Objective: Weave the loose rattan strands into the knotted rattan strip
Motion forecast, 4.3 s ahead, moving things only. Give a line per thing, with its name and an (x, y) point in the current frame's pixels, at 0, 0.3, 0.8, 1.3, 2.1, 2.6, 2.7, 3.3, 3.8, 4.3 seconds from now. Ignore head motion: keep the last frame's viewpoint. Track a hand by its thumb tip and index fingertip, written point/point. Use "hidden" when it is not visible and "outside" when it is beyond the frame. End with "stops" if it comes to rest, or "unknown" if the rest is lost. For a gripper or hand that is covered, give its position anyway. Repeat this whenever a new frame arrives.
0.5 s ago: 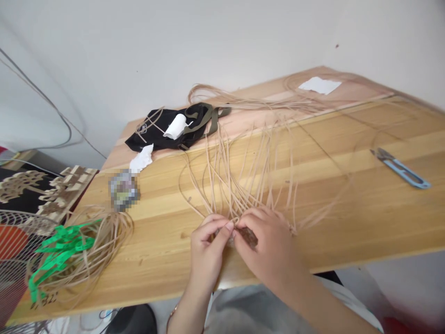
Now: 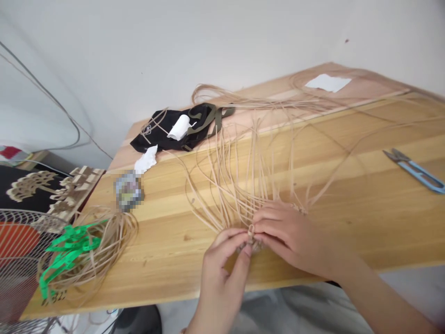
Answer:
knotted rattan strip with loose strands: (264, 230) (267, 227) (274, 230) (272, 233) (273, 233) (276, 230) (276, 231) (273, 238) (271, 238) (272, 231)
left hand: (247, 245)/(257, 239) (254, 237)/(252, 233) (255, 230)/(254, 234) (249, 235)/(249, 244) (256, 237)/(254, 245) (254, 235)/(252, 241) (254, 235)/(252, 241) (257, 240)/(254, 243) (253, 236)/(249, 247) (253, 229)/(248, 242)
right hand: (254, 232)/(251, 241) (257, 234)/(256, 241) (262, 230)/(264, 240) (265, 231)/(265, 243) (256, 226)/(253, 235) (252, 254)/(241, 254) (248, 257)/(238, 259) (259, 226)/(260, 235) (258, 224)/(260, 231) (283, 268)/(272, 281)

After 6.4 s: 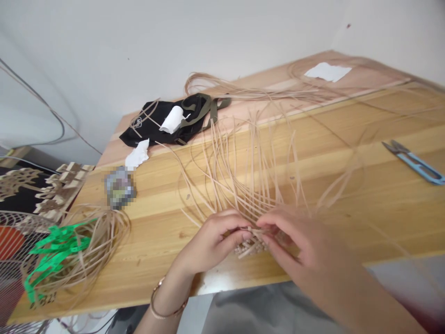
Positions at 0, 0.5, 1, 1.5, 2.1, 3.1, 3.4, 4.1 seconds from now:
knotted rattan strip with loose strands: (266, 238) (267, 238) (264, 235) (261, 232) (261, 234) (259, 239) (259, 238) (263, 247)
left hand: (253, 232)/(256, 238) (253, 232)/(255, 240) (250, 225)/(250, 239) (216, 211)/(222, 225) (150, 199)/(155, 215) (251, 227)/(248, 234) (249, 227)/(249, 234) (247, 235)/(248, 246)
right hand: (272, 230)/(259, 233) (261, 227)/(256, 240) (254, 226)/(249, 230) (253, 228)/(253, 232) (255, 229)/(255, 234) (262, 227)/(251, 229) (258, 228)/(260, 236) (257, 237)/(258, 245)

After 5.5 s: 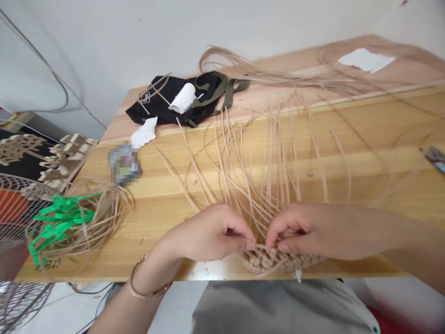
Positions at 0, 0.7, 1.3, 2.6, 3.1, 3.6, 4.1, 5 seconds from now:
knotted rattan strip with loose strands: (284, 259) (285, 267) (282, 267) (276, 268) (279, 270) (277, 269) (278, 263) (292, 268)
left hand: (252, 246)/(258, 258) (255, 245)/(264, 264) (252, 247)/(257, 267) (242, 247)/(249, 263) (254, 250)/(256, 258) (253, 242)/(252, 249) (240, 231)/(251, 231) (263, 275)/(256, 254)
right hand: (282, 250)/(270, 258) (276, 264)/(279, 272) (275, 276)/(278, 272) (270, 254)/(273, 264) (267, 265)/(273, 271) (271, 254)/(277, 268) (279, 242)/(271, 248) (332, 252)/(319, 255)

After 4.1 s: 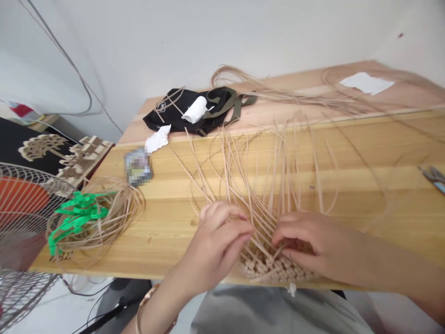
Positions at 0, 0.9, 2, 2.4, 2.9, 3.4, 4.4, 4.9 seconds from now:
knotted rattan strip with loose strands: (280, 267) (293, 273) (293, 272) (288, 268) (284, 275) (283, 272) (287, 263) (284, 265)
left hand: (245, 235)/(256, 235) (265, 279)/(260, 258) (264, 261)/(269, 269) (227, 276)/(241, 258) (238, 285)/(236, 270) (258, 279)/(244, 258) (254, 254)/(242, 250) (236, 253)/(235, 247)
right hand: (281, 249)/(274, 254) (331, 259)/(319, 263) (334, 263)/(323, 256) (340, 269)/(326, 259) (284, 255)/(278, 260) (272, 250)/(284, 271) (268, 234)/(275, 247) (260, 239)/(263, 248)

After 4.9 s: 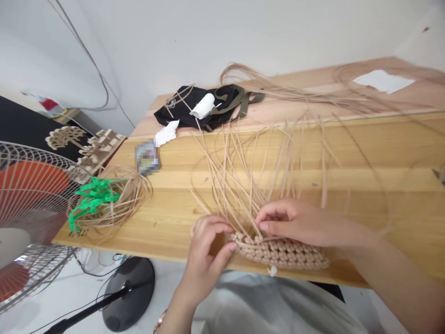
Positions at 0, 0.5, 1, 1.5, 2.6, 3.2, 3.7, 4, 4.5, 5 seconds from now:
knotted rattan strip with loose strands: (278, 252) (281, 256) (282, 256) (276, 257) (275, 259) (276, 258) (276, 257) (275, 259) (271, 259) (270, 258)
left hand: (233, 240)/(233, 234) (252, 256)/(257, 247) (252, 255)/(259, 254) (252, 251)/(259, 253) (251, 227)/(253, 232) (246, 228)/(251, 233) (241, 227)/(246, 234) (241, 226)/(245, 235) (239, 227)/(241, 231) (237, 226)/(237, 232)
right hand: (256, 227)/(259, 236) (257, 239)/(260, 247) (256, 244)/(261, 247) (254, 239)/(261, 246) (269, 242)/(272, 258) (255, 244)/(263, 253) (257, 243)/(265, 254) (262, 243)/(270, 257) (263, 245)/(263, 261) (269, 246)/(260, 261)

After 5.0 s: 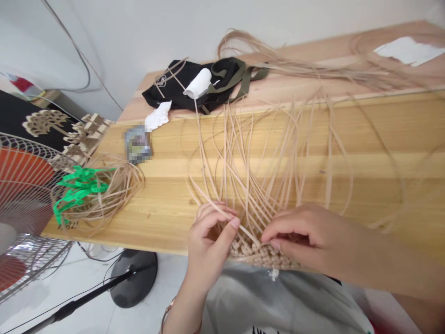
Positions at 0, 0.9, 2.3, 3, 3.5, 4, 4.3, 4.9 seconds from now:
left hand: (237, 219)/(237, 225) (234, 220)/(236, 226) (246, 263)/(240, 244) (246, 260)/(244, 253) (252, 261)/(248, 259) (269, 275)/(257, 242) (271, 270)/(261, 248) (259, 242)/(259, 254)
right hand: (274, 240)/(263, 256) (283, 232)/(276, 243) (283, 237)/(275, 250) (283, 242)/(271, 247) (270, 256)/(257, 259) (292, 248)/(273, 240) (298, 256)/(280, 258) (275, 255)/(265, 247)

